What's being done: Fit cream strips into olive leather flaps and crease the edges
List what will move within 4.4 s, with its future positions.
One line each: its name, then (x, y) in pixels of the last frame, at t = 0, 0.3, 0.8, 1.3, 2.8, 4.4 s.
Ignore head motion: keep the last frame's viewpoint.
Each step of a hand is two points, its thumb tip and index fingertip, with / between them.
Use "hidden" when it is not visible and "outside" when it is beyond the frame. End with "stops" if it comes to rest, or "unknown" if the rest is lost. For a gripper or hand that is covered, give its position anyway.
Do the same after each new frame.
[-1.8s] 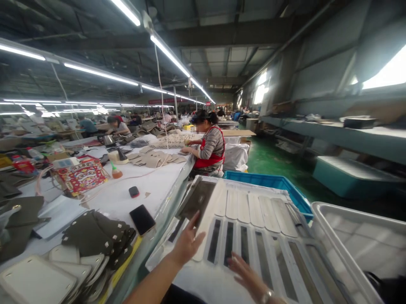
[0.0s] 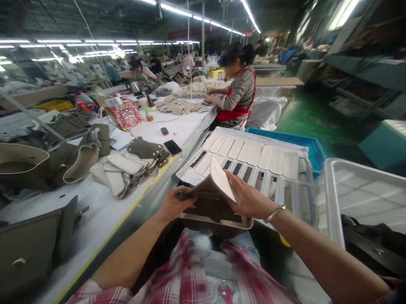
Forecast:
olive leather insert with cream oblong base: (213, 189) (208, 187) (213, 197) (200, 206) (227, 214) (215, 210)
olive leather bag body with cream lining: (214, 225) (214, 225) (214, 227) (204, 229) (217, 225) (213, 229)
left hand: (197, 199)/(195, 196) (192, 190)/(190, 187) (193, 208)/(194, 204) (175, 206)/(175, 201) (210, 221)/(235, 220) (232, 224)/(241, 220)
right hand: (231, 202)/(227, 170) (225, 197)/(222, 168) (226, 210)/(220, 180) (209, 217)/(206, 195) (255, 211)/(254, 199) (253, 215)/(255, 221)

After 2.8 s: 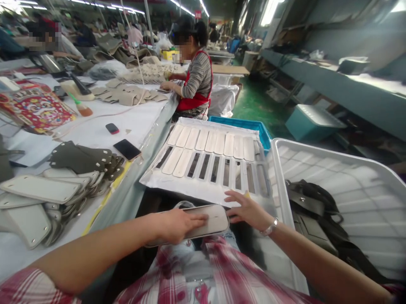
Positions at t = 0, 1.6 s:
olive leather insert with cream oblong base: (202, 221) (189, 219)
left hand: (184, 237)/(211, 227) (209, 232)/(217, 222)
right hand: (229, 210)/(226, 195) (227, 212)/(230, 217)

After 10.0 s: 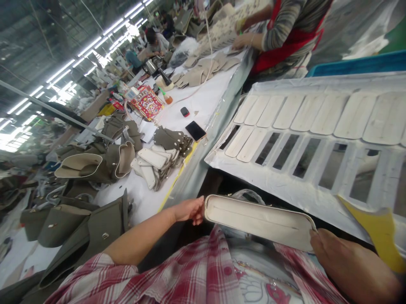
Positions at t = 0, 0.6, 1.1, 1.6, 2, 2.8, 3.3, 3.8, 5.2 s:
olive leather insert with cream oblong base: (259, 221) (257, 221) (261, 221) (244, 222) (244, 222) (244, 221) (245, 219) (249, 224) (267, 237)
olive leather bag body with cream lining: (257, 236) (255, 235) (259, 235) (241, 236) (242, 237) (241, 235) (244, 233) (247, 241) (276, 222)
left hand: (204, 197)/(202, 214) (209, 205)/(203, 212) (212, 207)/(203, 213) (296, 272)/(307, 245) (295, 275)/(303, 245) (297, 279)/(301, 243) (230, 203)/(234, 193) (210, 209)/(201, 207) (265, 222)/(282, 219)

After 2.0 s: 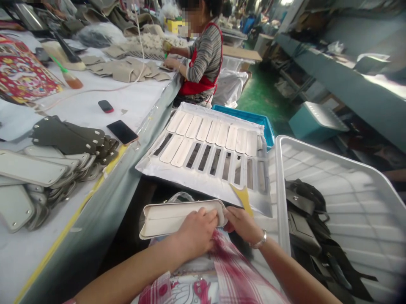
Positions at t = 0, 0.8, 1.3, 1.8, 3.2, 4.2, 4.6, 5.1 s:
olive leather insert with cream oblong base: (182, 219) (182, 218) (183, 216) (187, 219) (200, 224) (188, 220) (185, 220) (184, 218)
olive leather bag body with cream lining: (181, 235) (180, 233) (182, 230) (185, 236) (205, 209) (188, 204) (181, 206) (182, 203)
left hand: (218, 243)/(220, 219) (219, 246)/(219, 218) (171, 204)/(174, 193) (147, 219)/(135, 221) (198, 212)/(208, 205) (171, 212)/(185, 203) (163, 211)/(174, 205) (149, 210)/(160, 203)
right hand: (223, 209)/(223, 221) (221, 208)/(220, 211) (215, 212)/(221, 215) (214, 217)/(225, 219) (218, 211)/(217, 212) (193, 203)/(185, 205) (174, 203)/(171, 209) (155, 205)/(157, 210)

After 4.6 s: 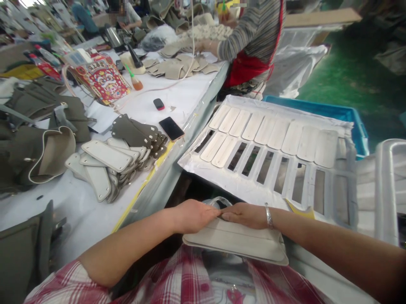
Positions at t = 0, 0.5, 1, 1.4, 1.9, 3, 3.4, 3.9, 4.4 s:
olive leather bag body with cream lining: (228, 220) (229, 217) (230, 217) (239, 223) (255, 268) (258, 259) (256, 256) (240, 254) (236, 250)
left hand: (208, 220)/(220, 216) (193, 214)/(204, 209) (197, 215)/(205, 207) (201, 225)/(207, 214) (250, 275)/(252, 253) (256, 259)/(256, 256) (254, 257)/(254, 254) (231, 247)/(226, 248) (230, 241)/(226, 242)
right hand: (223, 216)/(216, 219) (201, 212)/(200, 215) (232, 216)/(222, 216) (291, 247)/(277, 229) (286, 276)/(280, 273) (273, 260)/(288, 289) (264, 252)/(265, 279) (255, 249)/(249, 267) (238, 244)/(231, 263)

